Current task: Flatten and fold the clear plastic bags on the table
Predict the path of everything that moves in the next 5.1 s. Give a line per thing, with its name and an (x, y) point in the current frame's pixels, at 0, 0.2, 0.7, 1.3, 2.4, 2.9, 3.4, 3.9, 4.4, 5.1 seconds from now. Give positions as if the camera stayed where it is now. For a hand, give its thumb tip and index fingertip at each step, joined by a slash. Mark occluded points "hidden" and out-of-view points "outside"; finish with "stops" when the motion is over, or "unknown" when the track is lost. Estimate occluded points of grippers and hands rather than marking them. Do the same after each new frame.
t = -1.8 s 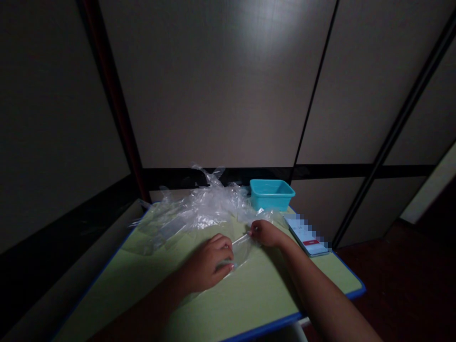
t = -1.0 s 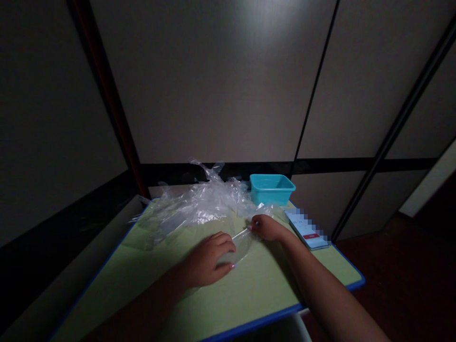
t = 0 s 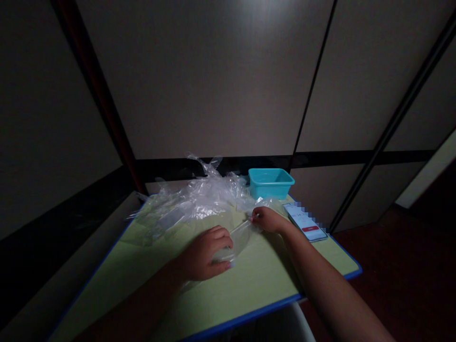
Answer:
left hand: (232, 266)/(235, 253) (231, 271)/(238, 246) (226, 259)/(233, 226) (228, 255)/(235, 235) (234, 273)/(239, 256) (233, 272)/(239, 257) (234, 268)/(240, 259) (234, 268)/(239, 258) (233, 266)/(240, 259) (231, 269)/(242, 246)
right hand: (252, 219)/(253, 223) (253, 218)/(254, 221) (254, 216)/(255, 222) (252, 217)/(255, 222) (253, 217)/(255, 220) (248, 216)/(252, 218) (243, 213)/(246, 217) (247, 206)/(244, 221) (243, 231)/(238, 228) (249, 235)/(240, 225)

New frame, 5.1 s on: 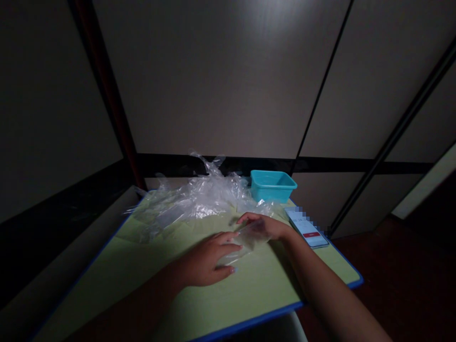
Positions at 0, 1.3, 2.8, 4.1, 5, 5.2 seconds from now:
clear plastic bag: (246, 240) (246, 240) (230, 244) (226, 244) stops
left hand: (230, 272)/(243, 248) (235, 269)/(241, 258) (227, 229)/(217, 236) (219, 227)/(211, 236) (217, 234)/(210, 232) (218, 235)/(213, 229)
right hand: (250, 238)/(241, 226) (248, 236)/(247, 230) (235, 236)/(234, 231) (234, 232)/(228, 231) stops

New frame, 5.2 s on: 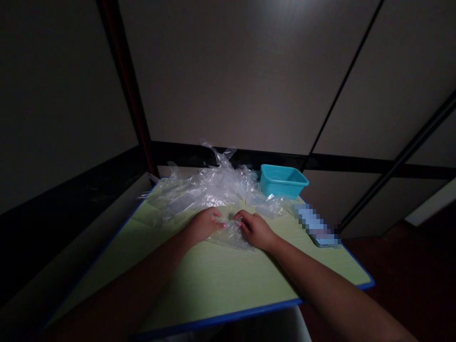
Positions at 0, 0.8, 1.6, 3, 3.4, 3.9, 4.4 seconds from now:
left hand: (226, 225)/(221, 219) (226, 231)/(222, 221) (231, 224)/(225, 216) (230, 221)/(219, 228) (230, 224)/(218, 231) (224, 222)/(215, 228) (219, 212)/(214, 221)

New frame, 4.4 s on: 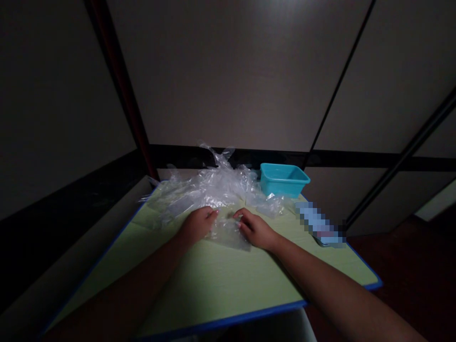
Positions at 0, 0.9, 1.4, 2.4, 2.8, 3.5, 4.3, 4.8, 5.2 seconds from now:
left hand: (218, 213)/(214, 222) (223, 221)/(215, 225) (223, 216)/(217, 213) (223, 219)/(217, 225) (223, 217)/(219, 223) (213, 222)/(205, 228) (219, 231)/(216, 233) (224, 225)/(217, 229) (199, 190)/(217, 198)
right hand: (239, 225)/(234, 220) (242, 227)/(233, 231) (238, 225)/(235, 219) (240, 225)/(234, 222) (236, 227)/(234, 222) (233, 230)/(237, 233) (233, 230)/(236, 233) (236, 232)/(228, 225) (234, 234)/(228, 236)

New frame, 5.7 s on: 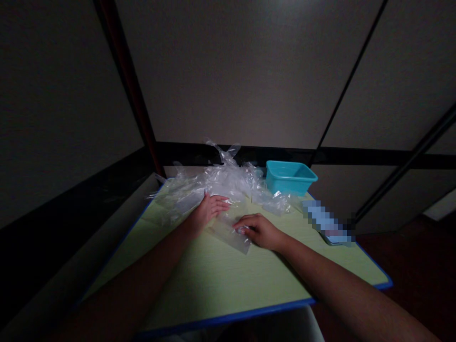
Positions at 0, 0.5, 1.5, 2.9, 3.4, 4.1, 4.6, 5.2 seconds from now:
left hand: (213, 189)/(227, 201) (224, 206)/(213, 217) (223, 217)/(213, 224) (226, 213)/(215, 224) (224, 214)/(215, 221) (223, 217)/(218, 216) (225, 216)/(217, 214) (225, 217)/(221, 211)
right hand: (240, 231)/(232, 231) (240, 234)/(230, 226) (241, 231)/(233, 223) (243, 231)/(234, 221) (242, 235)/(234, 221) (242, 233)/(237, 228) (241, 233)/(235, 225) (243, 225)/(240, 224)

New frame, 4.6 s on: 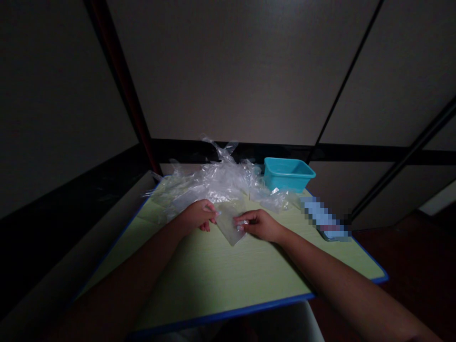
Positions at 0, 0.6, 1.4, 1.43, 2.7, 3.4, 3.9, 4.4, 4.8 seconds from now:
left hand: (222, 213)/(214, 212) (222, 214)/(218, 209) (220, 208)/(218, 205) (220, 208)/(218, 206) (220, 210)/(223, 210) (223, 207)/(226, 205) (230, 223)/(240, 214) (235, 231)/(243, 217) (237, 239)/(242, 215)
right hand: (238, 231)/(232, 223) (241, 223)/(238, 221) (245, 223)/(239, 218) stops

